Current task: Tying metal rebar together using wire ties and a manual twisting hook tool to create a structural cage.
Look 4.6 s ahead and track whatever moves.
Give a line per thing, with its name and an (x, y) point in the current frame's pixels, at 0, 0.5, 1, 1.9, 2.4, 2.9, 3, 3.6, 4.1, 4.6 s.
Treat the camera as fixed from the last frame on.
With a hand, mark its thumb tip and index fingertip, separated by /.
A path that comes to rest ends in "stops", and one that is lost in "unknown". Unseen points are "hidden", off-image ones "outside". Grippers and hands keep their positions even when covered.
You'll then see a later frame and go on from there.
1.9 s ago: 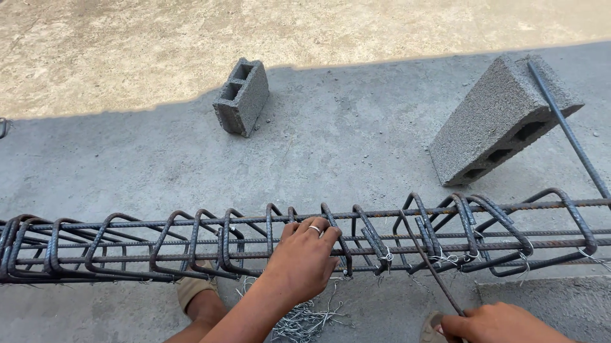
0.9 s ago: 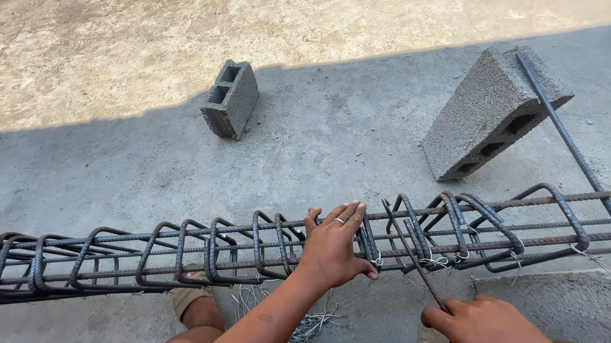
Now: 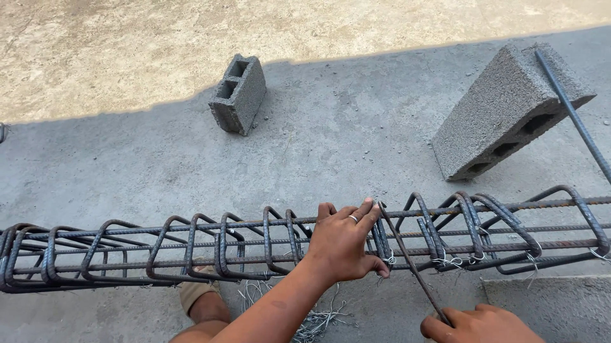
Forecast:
rebar twisting hook tool: (413, 267) (411, 251) (398, 243) (406, 236) (430, 208) stops
left hand: (390, 279)/(377, 209) (373, 277)/(371, 200) (347, 265)/(346, 200) (361, 290)/(351, 201) outside/(402, 286) outside outside outside outside outside
right hand: outside/(436, 333) (429, 332)/(419, 306) (410, 322)/(399, 296) (416, 319)/(406, 294) (426, 300)/(418, 287) (434, 295)/(428, 290) (433, 295)/(426, 289) (433, 296)/(427, 290) stops

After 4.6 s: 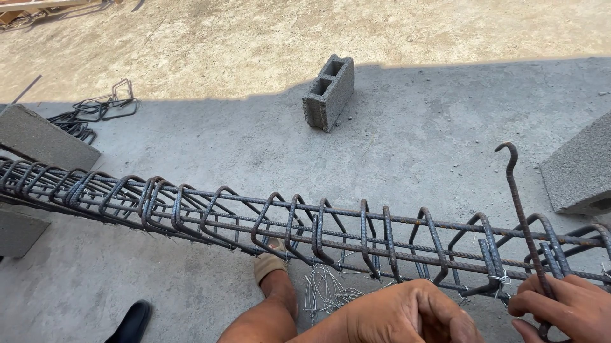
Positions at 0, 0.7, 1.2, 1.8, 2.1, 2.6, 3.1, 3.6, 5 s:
rebar twisting hook tool: (526, 231) (529, 233) (556, 209) outside (610, 219) (603, 215) (590, 224) (462, 255) (452, 268)
wire tie: hidden hidden hidden hidden hidden (385, 304) (389, 272) (399, 208) (441, 243)
left hand: outside outside outside (383, 332)/(383, 323) (380, 333)/(383, 327) (385, 323)/(385, 325) (387, 336)/(382, 337) (373, 228)/(378, 229) (437, 272)/(408, 211)
right hand: (521, 328)/(517, 320) (529, 333)/(517, 309) (558, 322)/(546, 294) (580, 333)/(568, 304) (578, 332)/(567, 303) (572, 325)/(563, 298) (565, 329)/(553, 301) (461, 322)/(462, 323) (450, 336)/(462, 328)

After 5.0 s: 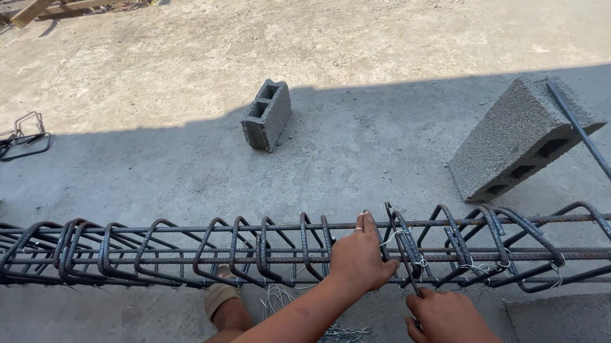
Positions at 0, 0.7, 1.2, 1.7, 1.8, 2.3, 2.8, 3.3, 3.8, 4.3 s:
rebar twisting hook tool: (404, 259) (415, 253) (462, 325) (444, 340) (450, 326) outside (408, 316) (397, 297) (403, 289) (386, 297)
left hand: (392, 264)/(361, 212) (374, 263)/(367, 210) (381, 268)/(370, 217) (374, 266)/(366, 214) (374, 266)/(366, 213) (376, 267)/(367, 214) (379, 264)/(368, 212) (376, 264)/(366, 211) (384, 269)/(367, 212) (385, 277)/(371, 214)
right hand: (412, 322)/(420, 313) (426, 318)/(425, 310) outside/(541, 337) outside outside outside outside (404, 321)/(402, 312) (392, 310)/(387, 308) (390, 308)/(385, 310)

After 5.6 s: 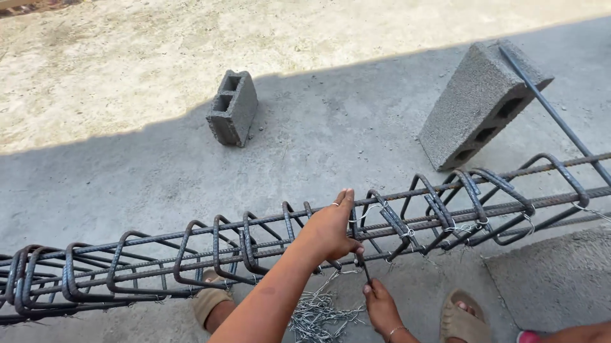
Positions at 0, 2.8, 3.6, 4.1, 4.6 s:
rebar twisting hook tool: (366, 271) hidden hidden (449, 179) (444, 186)
wire tie: (368, 210) (361, 212) (327, 200) (338, 216) (342, 234)
left hand: (356, 253)/(348, 191) (361, 249)/(339, 189) (313, 217)/(319, 210) (315, 230)/(319, 226) (330, 243)/(324, 251)

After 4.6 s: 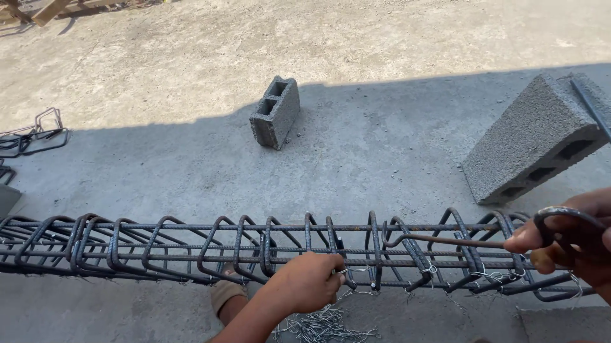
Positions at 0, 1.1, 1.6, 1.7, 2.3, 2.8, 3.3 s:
rebar twisting hook tool: (477, 243) (478, 270) (477, 254) (479, 252) (481, 242) (490, 223) (497, 225)
wire tie: (353, 271) (364, 293) (372, 296) (374, 295) (371, 279) (375, 263) (373, 267)
left hand: (338, 279)/(332, 286) (351, 290)/(366, 287) (361, 287)/(367, 281) (368, 288)/(373, 281) (363, 289)/(372, 277) (360, 287)/(366, 274) (359, 289)/(369, 271)
right hand: (591, 228)/(547, 224) (527, 228)/(504, 210) (550, 219)/(535, 209) (555, 225)/(535, 206) (551, 269)/(531, 195) (572, 209)/(533, 201) (571, 206)/(557, 233)

